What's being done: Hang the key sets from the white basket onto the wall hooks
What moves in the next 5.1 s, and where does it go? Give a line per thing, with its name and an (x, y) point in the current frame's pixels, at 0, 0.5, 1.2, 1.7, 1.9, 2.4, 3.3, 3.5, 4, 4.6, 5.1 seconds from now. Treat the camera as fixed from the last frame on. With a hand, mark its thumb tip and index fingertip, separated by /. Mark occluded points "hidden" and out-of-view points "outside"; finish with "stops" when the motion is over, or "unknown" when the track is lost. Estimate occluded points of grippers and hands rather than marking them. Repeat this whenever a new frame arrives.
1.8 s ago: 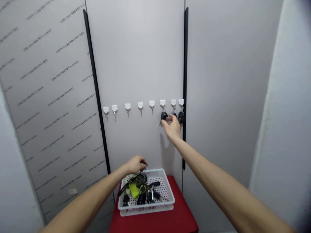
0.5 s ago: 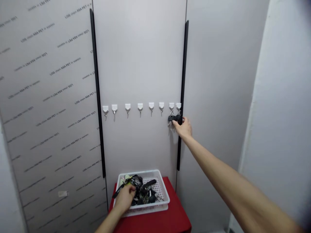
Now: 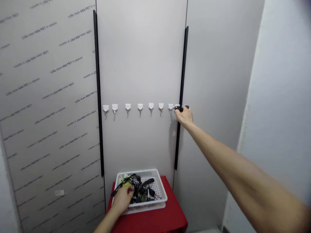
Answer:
keychain with yellow tag and black strap: (127, 183) (127, 183) (127, 183) (127, 183) (127, 183) (125, 185) (134, 165) (132, 168) (135, 175) (129, 170) (114, 156)
black-headed keys on ring: (179, 109) (180, 99) hidden hidden hidden hidden hidden hidden hidden hidden hidden
black-headed key set: (186, 108) (184, 96) hidden hidden hidden hidden hidden hidden hidden hidden hidden
left hand: (131, 192)/(133, 191) (131, 193)/(132, 191) (127, 149)/(133, 162) (130, 136)/(135, 151) (130, 141)/(134, 155) (117, 189)/(123, 182) (125, 167)/(133, 173) (122, 162)/(131, 166) (131, 178)/(132, 170) (129, 160)/(130, 159) (113, 143)/(115, 139)
right hand: (176, 109)/(178, 109) (178, 100)/(177, 107) (148, 146)/(145, 159) (146, 137)/(143, 151) (142, 141)/(140, 155) (123, 194)/(130, 188) (136, 168)/(136, 173) (135, 177)/(135, 178) (134, 165)/(133, 166) (126, 155)/(128, 157) (111, 133)/(114, 131)

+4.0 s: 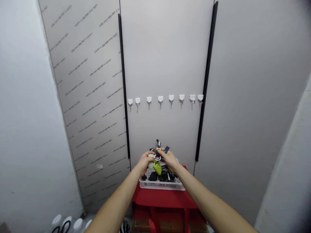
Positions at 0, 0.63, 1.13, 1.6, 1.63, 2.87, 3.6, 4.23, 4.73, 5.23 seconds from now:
keychain with yellow tag and black strap: (157, 159) (152, 155) (139, 142) (133, 139) (132, 139) (131, 132) stops
black fob with leather loop: hidden hidden (152, 175) (152, 175) (152, 175) (152, 175) (156, 175) (157, 160) (171, 161) (150, 135)
left hand: (155, 160)/(155, 154) (152, 146)/(153, 145) (139, 131)/(140, 128) (134, 120)/(135, 120) (133, 120)/(135, 120) (128, 118)/(128, 117) (152, 178)/(152, 173) (161, 163)/(161, 165) (178, 172)/(174, 171) (153, 142)/(152, 143)
right hand: (157, 150)/(156, 151) (150, 141)/(152, 143) (138, 122)/(139, 121) (131, 116)/(133, 115) (130, 116)/(133, 115) (131, 113)/(132, 115) (160, 172)/(157, 169) (162, 162)/(160, 168) unknown

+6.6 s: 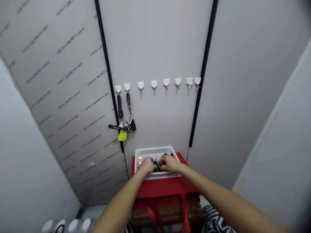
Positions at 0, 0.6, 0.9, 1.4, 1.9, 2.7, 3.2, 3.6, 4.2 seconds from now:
brass motorcycle keychain: (158, 167) (158, 166) (156, 164) (152, 156) (150, 140) (141, 101) (142, 106) stops
round-headed keys on metal clip: hidden hidden hidden hidden (148, 171) (148, 171) (149, 167) (150, 163) (151, 158)
left hand: (155, 167)/(155, 161) (154, 162)/(157, 157) (152, 156)/(154, 150) (149, 144)/(149, 139) (145, 139)/(145, 135) (137, 105)/(139, 98) (157, 156)/(158, 151) (154, 172)/(153, 168) (150, 153)/(150, 154)
right hand: (162, 169)/(161, 168) (163, 163)/(157, 155) (157, 158)/(153, 159) (151, 154)/(148, 153) (151, 133)/(149, 136) (143, 94)/(143, 96) (167, 157)/(164, 155) (168, 165)/(165, 164) (153, 166)/(150, 166)

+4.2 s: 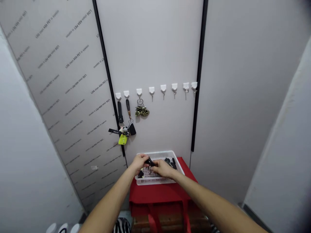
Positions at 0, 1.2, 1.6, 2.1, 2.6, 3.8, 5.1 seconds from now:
round-headed keys on metal clip: (150, 162) (159, 155) (151, 159) (155, 146) (153, 109) stops
bunch of small black-headed keys: hidden (150, 173) (150, 173) (150, 173) (150, 173) (153, 172) (157, 156)
left hand: (149, 157)/(149, 158) (151, 150)/(151, 150) (151, 149)/(152, 145) (149, 135)/(150, 129) (154, 115)/(154, 108) (149, 172)/(152, 168) (154, 156)/(154, 152)
right hand: (152, 170)/(149, 170) (160, 155)/(159, 153) (157, 153)/(152, 150) (155, 132)/(154, 133) (152, 99)/(151, 100) (170, 168)/(167, 168) (160, 150)/(159, 151)

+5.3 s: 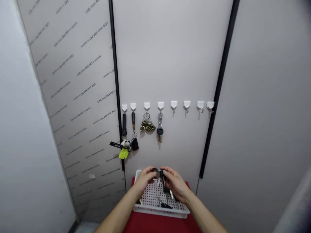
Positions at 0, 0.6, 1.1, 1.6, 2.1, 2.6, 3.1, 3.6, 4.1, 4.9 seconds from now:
bunch of small black-headed keys: (160, 175) (161, 174) (164, 167) (175, 121) stops
bunch of black-headed keys: (166, 190) (166, 190) (166, 190) (166, 190) (166, 190) (166, 190) (166, 192) (166, 194) (184, 161) (185, 122)
left hand: (157, 175)/(158, 173) (158, 169)/(159, 172) (166, 162)/(167, 164) (173, 116)/(173, 115) (173, 121)/(176, 118) (162, 200)/(164, 194) (162, 199)/(162, 188) (164, 197)/(165, 187) (179, 170)/(181, 159) (186, 141)/(187, 131)
right hand: (163, 172)/(161, 170) (164, 170)/(162, 169) (168, 166)/(164, 164) (177, 116)/(177, 118) (180, 120)/(178, 119) (173, 191)/(168, 183) (169, 187)/(169, 190) (170, 186)/(169, 190) (188, 152)/(185, 155) (193, 114)/(189, 116)

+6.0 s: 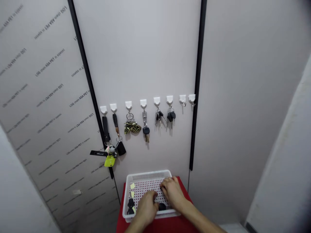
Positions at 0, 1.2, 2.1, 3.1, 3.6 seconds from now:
black-headed keys on ring: (168, 196) (185, 112) (183, 116) stops
black-headed key set: (161, 206) (161, 206) (157, 206) (158, 205) (159, 200)
left hand: (155, 204)/(157, 194) (184, 126)/(181, 118) (151, 209)/(156, 205) (148, 202)/(153, 202) (157, 190)/(159, 187)
right hand: (164, 186)/(160, 189) (189, 103)/(186, 103) (158, 223)/(156, 213) (163, 203)/(155, 201) (161, 195)/(159, 198)

